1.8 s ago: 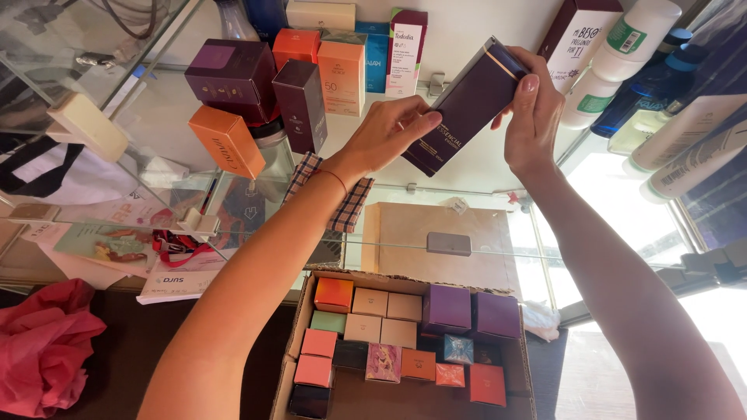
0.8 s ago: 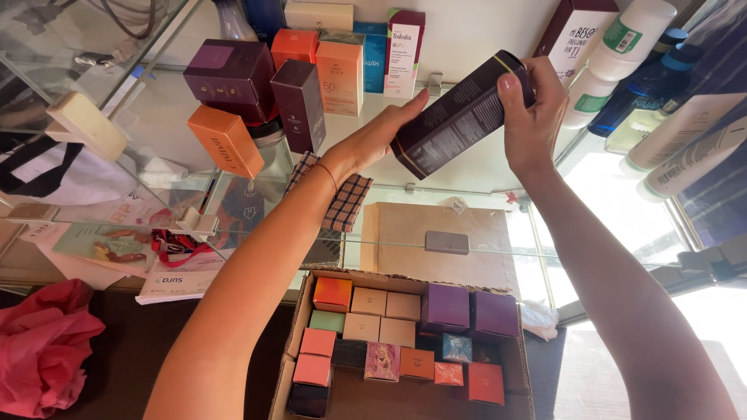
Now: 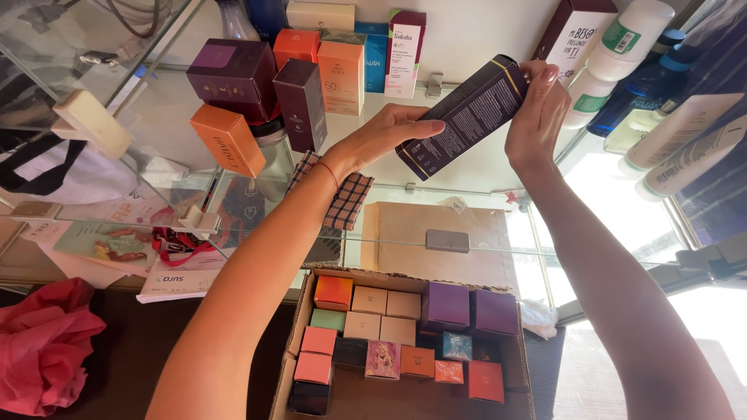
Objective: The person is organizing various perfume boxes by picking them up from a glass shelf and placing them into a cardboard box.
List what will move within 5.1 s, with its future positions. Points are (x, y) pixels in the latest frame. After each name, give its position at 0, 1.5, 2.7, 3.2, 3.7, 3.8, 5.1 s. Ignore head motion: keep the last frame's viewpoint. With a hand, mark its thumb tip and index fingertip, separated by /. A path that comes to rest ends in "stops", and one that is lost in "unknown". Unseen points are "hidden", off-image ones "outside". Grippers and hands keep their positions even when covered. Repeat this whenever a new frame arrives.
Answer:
dark purple box with gold trim: (462, 115) (351, 376) outside outside outside outside outside
left hand: (442, 126)/(450, 137) (414, 93)/(449, 129) stops
right hand: (557, 72)/(509, 76) (335, 408)/(354, 369) outside/(317, 412) outside/(289, 401) outside outside (509, 170)/(520, 191)

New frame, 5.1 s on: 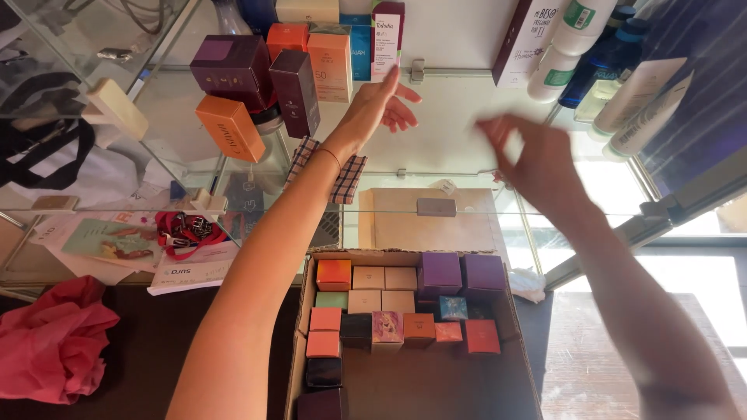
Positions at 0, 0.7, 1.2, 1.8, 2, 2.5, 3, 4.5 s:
white and maroon Humor box: (523, 41) (507, 38) (489, 42) (457, 73) (456, 74) (447, 74) (449, 74) (452, 82)
left hand: (396, 69)/(421, 105) (416, 87)/(401, 119) (422, 100)/(409, 106) (429, 136)/(417, 78) (429, 140)/(418, 84) (435, 144)/(414, 87) (424, 122)/(425, 91) (412, 85)/(420, 93)
right hand: (483, 137)/(494, 155) (504, 49)/(505, 27) (469, 69)/(486, 28) (496, 44)/(497, 26) (496, 46)/(492, 26) (494, 50)/(486, 25) (493, 48)/(491, 41) (473, 69)/(496, 38)

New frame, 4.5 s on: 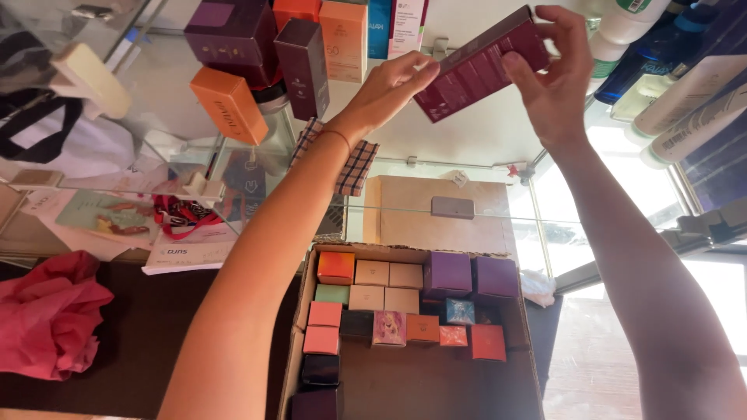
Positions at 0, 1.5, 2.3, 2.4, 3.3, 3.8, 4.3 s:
white and maroon Humor box: (480, 66) (353, 353) stops
white, maroon and green Tododia box: (409, 26) (409, 26) (409, 26) (409, 26) (477, 64) (470, 69) (466, 69)
left hand: (435, 68)/(441, 77) (419, 56)/(437, 87) (434, 72)/(428, 95) (425, 60)/(421, 95) (452, 122)/(440, 66) (455, 132)/(439, 74) (456, 131)/(436, 81)
right hand: (507, 52)/(536, 17) (350, 356)/(345, 361) (470, 64)/(476, 31) (432, 31)/outside (515, 42)/(522, 36) (508, 41)/(506, 41) (517, 39)/(505, 41)

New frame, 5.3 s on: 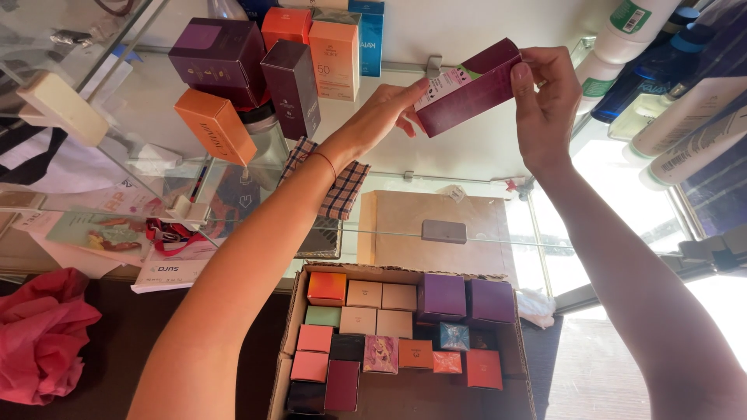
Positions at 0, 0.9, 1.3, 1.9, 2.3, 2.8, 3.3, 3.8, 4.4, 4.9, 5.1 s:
white, maroon and green Tododia box: (467, 87) (468, 91) (513, 121) (483, 407) (484, 396) (487, 404) stops
slim dark plum box: (291, 91) (291, 91) (291, 91) (291, 91) (291, 91) (291, 91) (298, 93) (497, 67) (465, 103) (468, 105) (471, 96)
left hand: (426, 81)/(445, 111) (442, 107)/(448, 108) (423, 82)/(445, 99) (424, 88)/(436, 112) (426, 83)/(439, 112) (441, 109)/(431, 119) (427, 117)/(432, 112) (428, 91)/(437, 106) (451, 147)/(453, 112) (451, 147)/(455, 112) (451, 136)/(456, 106)
right hand: (520, 65)/(519, 59) (524, 64)/(517, 51) (552, 113)/(572, 69) outside/(467, 417) (489, 403)/(468, 403) (383, 182)/(378, 167) (281, 92)/(289, 41) (546, 22)/outside (499, 43)/(458, 42) (501, 45)/(459, 43) (513, 40)/(478, 39)

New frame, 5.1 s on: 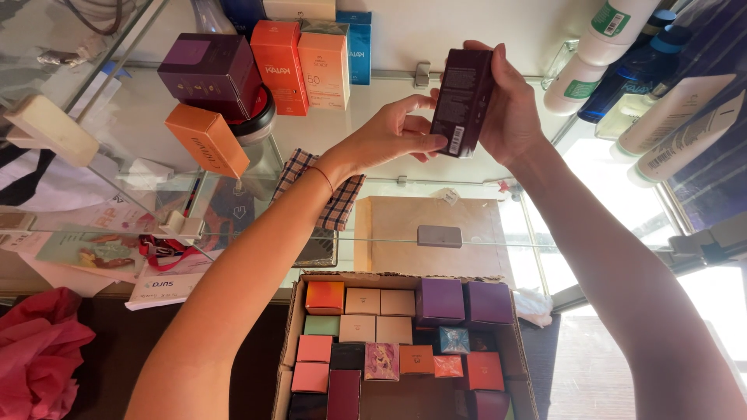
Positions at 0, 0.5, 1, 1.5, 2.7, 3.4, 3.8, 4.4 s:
slim dark plum box: (462, 103) (452, 85) (441, 90) (447, 95) (455, 399) stops
peach SPF 50 box: (324, 64) (324, 64) (324, 64) (324, 64) (324, 64) (324, 64) (323, 69) (396, 50)
left hand: (444, 143)/(447, 113) (430, 104)/(446, 113) (414, 83)/(445, 118) (417, 84)/(451, 118) (396, 93)/(413, 123) (413, 102)/(414, 132) (396, 129)/(399, 152) (430, 126)/(406, 150)
right hand: (501, 48)/(466, 47) (500, 49)/(476, 53) (488, 56)/(475, 56) (479, 71)/(481, 54) (466, 410)/(445, 398) (418, 196)/(416, 178) (325, 84)/(322, 27) (408, 38)/(417, 3)

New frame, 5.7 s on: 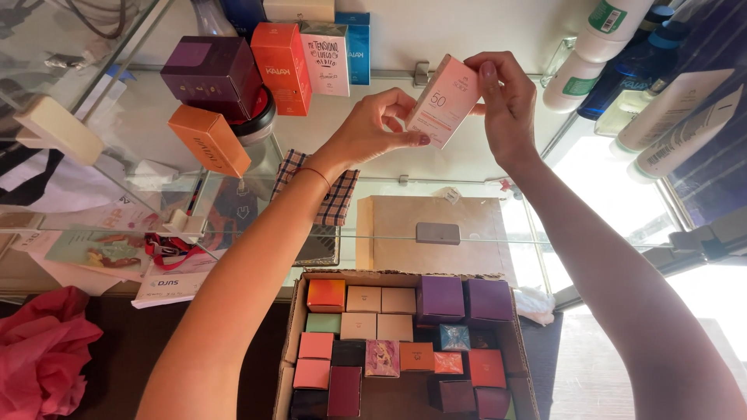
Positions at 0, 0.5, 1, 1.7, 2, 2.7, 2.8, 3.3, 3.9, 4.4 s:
peach SPF 50 box: (445, 102) (431, 71) (439, 88) (441, 97) (441, 100) (418, 412) outside (415, 393) (415, 392) (414, 401)
left hand: (430, 140)/(422, 117) (390, 73)/(403, 84) (391, 74)/(422, 91) (422, 140)/(422, 115) (423, 141)/(423, 115) (421, 128)/(422, 98) (422, 122)/(419, 95) (422, 120)/(421, 95) (419, 119)/(419, 103) (315, 88)/(298, 25)
right hand: (486, 64)/(467, 68) (451, 94)/(466, 36) (458, 83)/(462, 56) (478, 75)/(457, 53) (471, 76)/(458, 56) outside/(420, 391) outside/(417, 406) (433, 383)/(423, 383) (403, 413)/(430, 389) (436, 159)/(474, 185)

